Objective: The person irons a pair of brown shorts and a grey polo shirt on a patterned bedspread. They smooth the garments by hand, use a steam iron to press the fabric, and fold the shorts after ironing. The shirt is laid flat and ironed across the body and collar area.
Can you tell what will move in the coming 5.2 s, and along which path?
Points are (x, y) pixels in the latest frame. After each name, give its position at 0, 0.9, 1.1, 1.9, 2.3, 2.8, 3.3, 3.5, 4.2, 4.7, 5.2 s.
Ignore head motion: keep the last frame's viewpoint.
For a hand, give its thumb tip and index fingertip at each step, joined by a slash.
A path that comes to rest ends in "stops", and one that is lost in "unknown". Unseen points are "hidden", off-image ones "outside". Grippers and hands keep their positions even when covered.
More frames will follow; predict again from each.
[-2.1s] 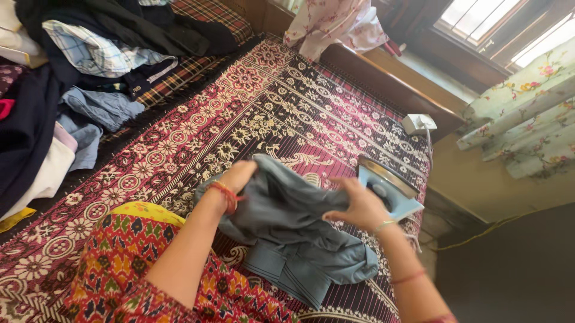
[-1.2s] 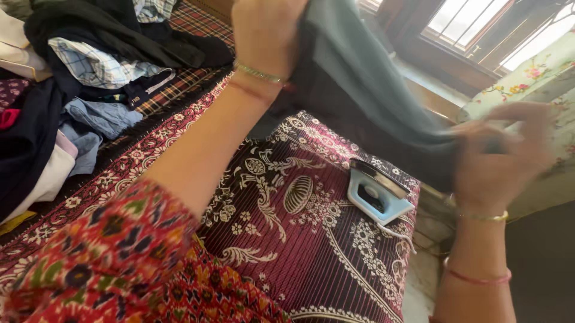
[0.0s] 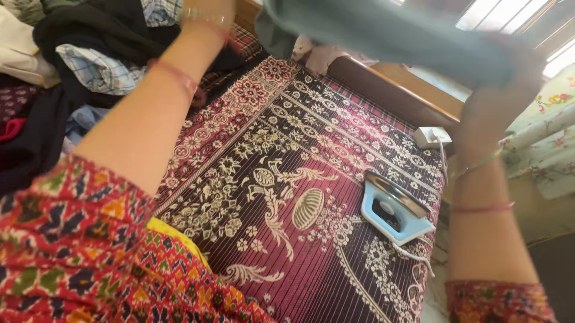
grey polo shirt: (377, 31) (290, 163) (290, 164) (287, 171) (284, 169) (283, 165) (286, 165) (287, 166) (294, 163) (301, 158) (281, 158)
left hand: (231, 49)/(246, 42) (198, 215)/(203, 209) (221, 211)/(221, 197) (222, 156)/(203, 146) (221, 143)/(218, 126) (215, 159)/(205, 151) (216, 201)/(205, 198) (209, 214)/(180, 209) (230, 211)/(205, 188) (290, 238)/(293, 202) (311, 243)/(324, 218)
right hand: (491, 73)/(491, 47) (371, 264)/(368, 259) (374, 261)/(370, 252) (376, 183)/(380, 186) (360, 162)/(365, 168) (356, 186)/(370, 191) (361, 237)/(360, 239) (368, 240)/(368, 246) (357, 238)/(381, 232) (315, 221)/(331, 199) (363, 145)/(372, 152)

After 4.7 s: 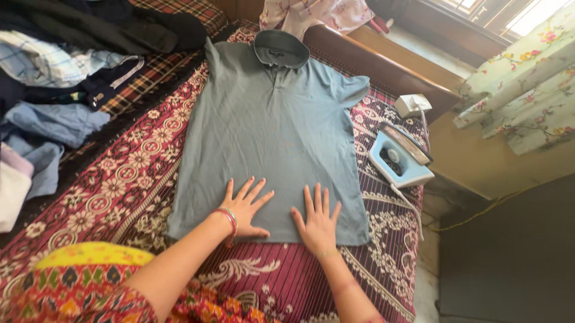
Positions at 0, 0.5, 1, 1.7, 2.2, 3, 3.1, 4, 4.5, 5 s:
grey polo shirt: (272, 144) (253, 145) (246, 143) (253, 149) stops
light blue steam iron: (400, 157) (400, 157) (400, 157) (400, 157) (400, 157) (392, 157) (395, 158) (303, 203) (307, 173) (327, 208)
left hand: (268, 231)/(269, 192) (291, 233)/(303, 205) (291, 243)/(306, 216) (314, 205)/(319, 175) (308, 201)/(314, 172) (364, 247)/(358, 218) (364, 247)/(366, 222) (267, 236)/(266, 217) (278, 245)/(276, 232) (279, 243)/(282, 228)
right hand: (293, 210)/(308, 185) (338, 122)/(349, 128) (330, 113)/(343, 106) (411, 110)/(418, 106) (414, 129)/(412, 117) (378, 176)/(380, 167) (377, 177)/(379, 167) (303, 183)/(324, 191) (311, 152)/(331, 163) (335, 185)/(356, 200)

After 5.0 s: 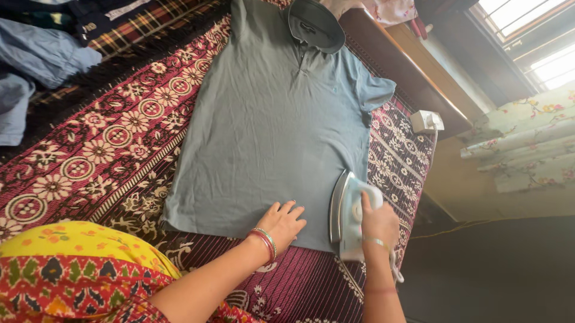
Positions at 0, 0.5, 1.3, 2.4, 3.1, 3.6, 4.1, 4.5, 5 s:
grey polo shirt: (280, 126) (280, 126) (280, 126) (285, 122) (280, 130) (279, 133) (286, 136) (289, 128) (295, 123)
light blue steam iron: (353, 215) (363, 229) (344, 236) (215, 199) (163, 208) (139, 217) (224, 240) (257, 171) (210, 98)
left hand: (294, 237)/(299, 223) (293, 238)/(306, 217) (287, 211)/(288, 191) (191, 165)/(176, 153) (158, 161)/(146, 153) (136, 124)/(135, 123) (189, 122)/(186, 124) (199, 115)/(195, 118) (190, 130)/(188, 119)
right hand: (364, 193)/(378, 211) (371, 205)/(385, 223) (350, 219)/(358, 217) (242, 186)/(256, 183) (186, 199)/(203, 193) (155, 210)/(175, 204) (252, 230)/(264, 217) (287, 144)/(285, 155) (232, 68)/(236, 86)

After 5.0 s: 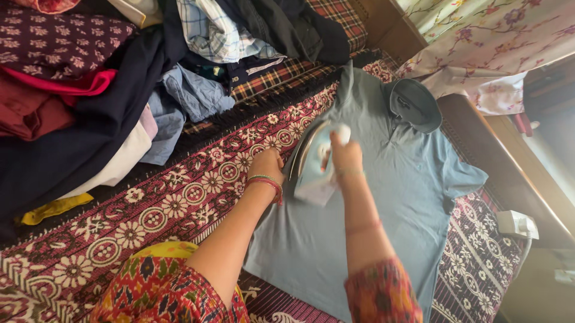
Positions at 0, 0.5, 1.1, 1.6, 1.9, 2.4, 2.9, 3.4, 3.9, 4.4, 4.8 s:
grey polo shirt: (373, 193) (362, 187) (359, 195) stops
light blue steam iron: (317, 163) (285, 209) (275, 203) (323, 224) (373, 160) (347, 200) (301, 235) (361, 254) (418, 177) (384, 307) (445, 224)
left hand: (277, 179)/(278, 168) (264, 180)/(260, 167) (281, 140)/(280, 146) (308, 181)/(318, 164) (313, 193)/(313, 170) (318, 168)/(304, 146) (306, 143)/(307, 145) (333, 213)/(344, 188) (334, 226)/(342, 195) (348, 264)/(364, 235) (350, 276)/(366, 245)
right hand: (333, 133)/(330, 149) (294, 177)/(299, 192) (286, 165)/(294, 180) (326, 204)/(343, 209) (379, 146)/(392, 143) (355, 194)/(366, 193) (308, 230)/(314, 226) (373, 252)/(382, 247) (425, 169)/(437, 173) (406, 308)/(411, 299) (458, 217)/(470, 222)

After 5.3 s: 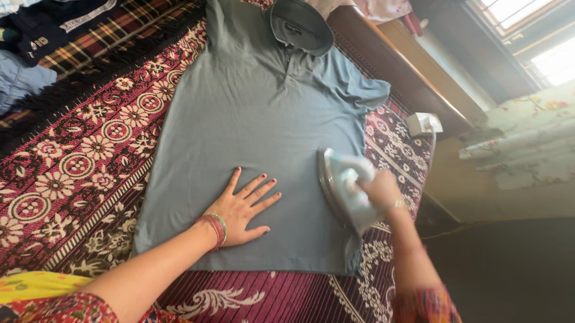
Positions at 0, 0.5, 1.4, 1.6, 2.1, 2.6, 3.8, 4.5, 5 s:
light blue steam iron: (348, 188) (348, 235) (300, 140) (289, 140) (264, 260) (347, 120) (332, 219) (222, 105) (205, 117)
left hand: (267, 229)/(279, 192) (264, 232)/(269, 185) (209, 193)/(201, 187) (204, 191)/(199, 186) (243, 172)/(239, 158) (261, 215)/(270, 173) (218, 190)/(211, 155) (148, 183)/(138, 169) (136, 167)/(128, 157)
right hand: (356, 183)/(366, 181) (356, 226)/(364, 226) (309, 130)/(319, 125) (299, 134)/(308, 128) (279, 252)/(290, 242) (359, 111)/(367, 114) (331, 200)/(341, 199) (234, 90)/(248, 84) (215, 103)/(230, 96)

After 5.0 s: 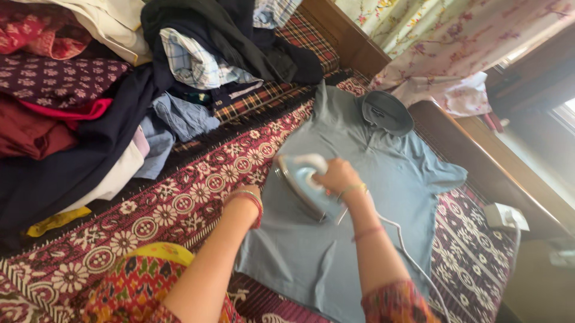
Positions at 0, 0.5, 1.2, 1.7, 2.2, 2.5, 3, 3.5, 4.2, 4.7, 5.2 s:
grey polo shirt: (350, 206) (350, 206) (350, 206) (356, 199) (369, 251) (362, 272) (332, 263) (334, 259) (332, 265) (333, 268) (335, 272)
light blue steam iron: (307, 186) (328, 278) (489, 309) (488, 290) stops
left hand: (252, 215)/(247, 207) (315, 214)/(316, 197) (334, 308)/(359, 281) (318, 246)/(311, 237) (307, 322)/(310, 317) outside (333, 202)/(342, 194) (345, 188)/(350, 180) (343, 191)/(348, 187) (346, 206)/(345, 202) (346, 205)/(346, 204)
right hand: (314, 177)/(323, 174) (337, 264)/(346, 263) (493, 297)/(504, 303) (417, 288)/(449, 285) outside outside (364, 204)/(363, 199) (349, 190)/(360, 188) (357, 200)/(356, 197) (353, 207)/(353, 209) (354, 208)/(354, 210)

